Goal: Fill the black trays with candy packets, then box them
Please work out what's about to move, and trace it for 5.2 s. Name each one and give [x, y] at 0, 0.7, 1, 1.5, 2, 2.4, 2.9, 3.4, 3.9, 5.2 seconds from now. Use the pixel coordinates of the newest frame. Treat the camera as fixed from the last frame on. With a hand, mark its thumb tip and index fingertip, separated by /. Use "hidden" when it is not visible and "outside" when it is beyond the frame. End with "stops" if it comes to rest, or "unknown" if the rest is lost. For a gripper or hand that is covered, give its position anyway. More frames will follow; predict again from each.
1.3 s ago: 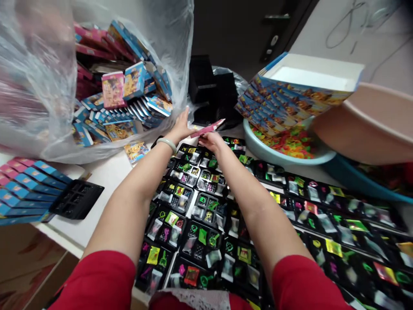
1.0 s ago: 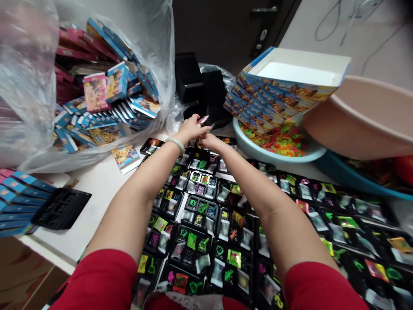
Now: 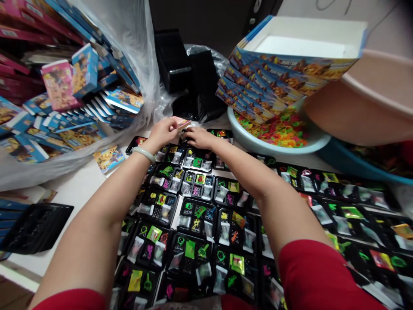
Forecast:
pink printed box: [182, 126] [176, 120] [176, 120] [177, 119] [183, 129] [190, 128] [183, 128] [184, 130] [184, 132] [180, 131]
black tray with candy packets: [188, 137] [189, 137] [189, 137] [194, 136] [194, 136] [197, 137] [192, 133] [192, 136] [191, 135] hidden
left hand: [180, 128]/[177, 131] [178, 129]/[175, 131] [177, 128]/[176, 130] [178, 128]/[177, 130] [188, 135]/[185, 134] [192, 137]/[190, 135] [186, 131]/[182, 131] [189, 133]/[184, 133] [191, 131]/[187, 131] [197, 134]/[198, 136]
right hand: [189, 142]/[182, 137] [191, 147]/[181, 139] [190, 145]/[181, 136] [193, 146]/[187, 135] [193, 148]/[188, 135] [196, 149]/[193, 137] [191, 146]/[188, 138] [192, 148]/[187, 135] [188, 145]/[186, 136] [199, 135]/[196, 136]

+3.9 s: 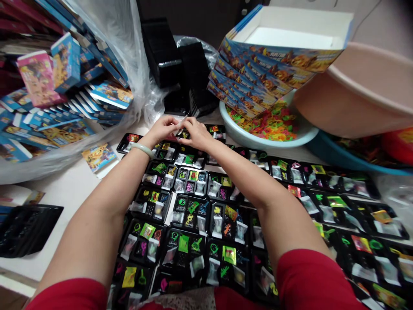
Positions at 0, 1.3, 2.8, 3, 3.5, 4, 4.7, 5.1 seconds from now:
blue printed box: [112, 94] [112, 94] [114, 94] [123, 105] [136, 127] [156, 135] [171, 149] [172, 145]
black tray with candy packets: [165, 152] hidden [155, 151] [154, 152] [156, 149] [165, 153] [187, 163] [185, 155]
left hand: [183, 127]/[179, 127] [189, 130]/[190, 132] [102, 92]/[110, 96] [111, 108]/[115, 114] [125, 127]/[130, 129] [149, 137]/[151, 139] [175, 155]/[174, 156] [179, 152]/[178, 153]
right hand: [180, 141]/[178, 132] [192, 131]/[188, 132] [160, 161]/[152, 155] [160, 162]/[151, 154] [161, 157]/[150, 148] [174, 163]/[160, 152] [193, 175]/[179, 164] [186, 167]/[178, 157]

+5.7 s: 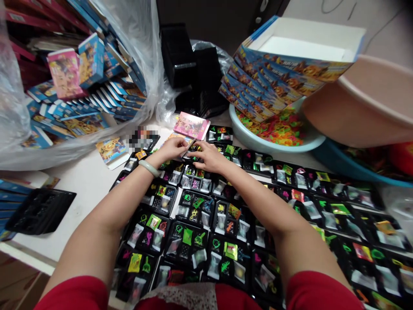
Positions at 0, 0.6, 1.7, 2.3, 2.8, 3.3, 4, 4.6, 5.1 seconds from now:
blue printed box: [181, 140] [177, 143] [191, 136] [185, 129] [197, 113] [183, 126] stops
black tray with candy packets: [193, 152] [196, 153] [199, 136] [196, 131] hidden hidden hidden hidden hidden
left hand: [188, 149]/[187, 149] [194, 147]/[191, 147] [195, 135]/[196, 136] [193, 130]/[190, 132] [198, 121]/[198, 121] [140, 126]/[135, 125] [128, 101]/[125, 94] [124, 89]/[118, 75] [119, 59]/[115, 57]
right hand: [193, 163]/[185, 156] [195, 162]/[192, 148] [196, 134]/[196, 130] [194, 143]/[185, 141] [195, 127]/[192, 123] [203, 150]/[197, 147] [198, 164]/[190, 153] stops

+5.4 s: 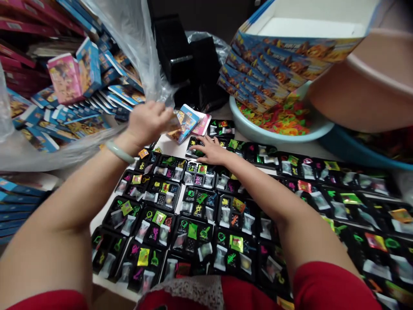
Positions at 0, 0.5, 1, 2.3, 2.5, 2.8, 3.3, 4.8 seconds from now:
blue printed box: [172, 126] [179, 131] [183, 121] [202, 147] [201, 146] [200, 145] [190, 142] [193, 144]
black tray with candy packets: [197, 148] [198, 150] [196, 147] [223, 160] [219, 158] [219, 157] [217, 156] [213, 150]
left hand: [169, 116]/[168, 113] [189, 150]/[194, 147] [182, 134]/[185, 135] [214, 148]/[208, 150] [213, 147]/[206, 149] [212, 145]/[207, 147] [210, 144]/[206, 147] [206, 142]/[202, 144]
right hand: [197, 161]/[189, 150] [195, 159]/[190, 148] [197, 157]/[189, 148] [214, 167]/[207, 157] [212, 164]/[206, 151] [211, 162]/[207, 155] [213, 161]/[204, 154] [209, 159]/[203, 152]

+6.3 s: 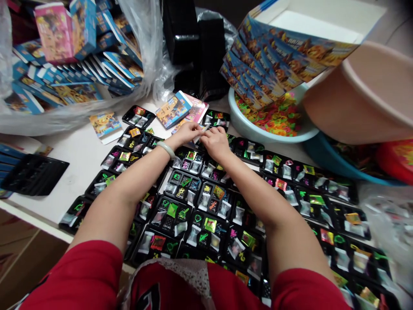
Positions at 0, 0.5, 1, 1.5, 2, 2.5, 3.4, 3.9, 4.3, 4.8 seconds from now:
pink printed box: [196, 111] [196, 111] [196, 111] [196, 111] [196, 111] [196, 111] [190, 109] [181, 125] [191, 128] [180, 128]
blue printed box: [174, 110] [174, 110] [174, 110] [174, 110] [174, 110] [174, 110] [175, 100] [170, 90] [182, 120] [181, 122]
blue printed box: [185, 129] [183, 128] [189, 133] [190, 132] [189, 132] [208, 107] [176, 90] [166, 78] [180, 113] [182, 113]
black tray with candy packets: [201, 136] [209, 139] [210, 139] [207, 139] hidden hidden hidden hidden hidden hidden
left hand: [201, 132]/[198, 134] [202, 130]/[199, 132] [208, 135]/[206, 138] [209, 134]/[206, 136] [208, 130]/[208, 133] [210, 113]/[211, 116] [179, 114]/[175, 89] [171, 101]/[157, 72] [178, 130]/[187, 112] [168, 126]/[175, 112]
right hand: [200, 139]/[198, 143] [220, 144]/[218, 140] [210, 142]/[207, 142] [204, 145]/[203, 146] [206, 138]/[202, 137] [205, 120]/[206, 113] [200, 113]/[206, 102] [194, 124]/[195, 118] [201, 122]/[199, 117] [190, 114]/[197, 110]

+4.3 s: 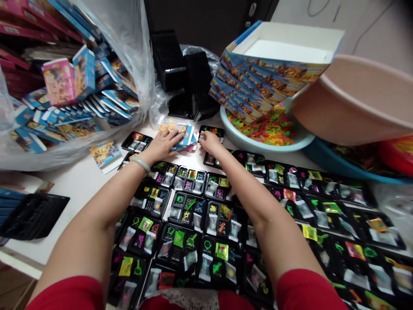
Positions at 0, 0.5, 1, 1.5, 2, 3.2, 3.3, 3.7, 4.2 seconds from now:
pink printed box: [190, 147] [179, 148] [186, 145] [191, 143] stops
blue printed box: [180, 140] [179, 141] [185, 138] [190, 137] stops
blue printed box: [178, 134] [179, 134] [184, 130] stops
blue printed box with white flap: [106, 154] [106, 154] [106, 154] [106, 154] [106, 154] [100, 166] stops
left hand: [178, 151]/[184, 133] [167, 148]/[173, 133] [171, 145]/[173, 127] [100, 158]/[98, 155] [104, 173]/[100, 173] [109, 183]/[105, 173] [105, 183]/[103, 176] [100, 183]/[106, 176] [102, 182]/[107, 176]
right hand: [199, 140]/[197, 135] [187, 134]/[193, 129] [192, 133]/[201, 125] [151, 150]/[147, 148] [132, 154]/[132, 140] [146, 149]/[141, 134] [146, 141]/[143, 131] [145, 143]/[142, 137] [142, 145]/[140, 141]

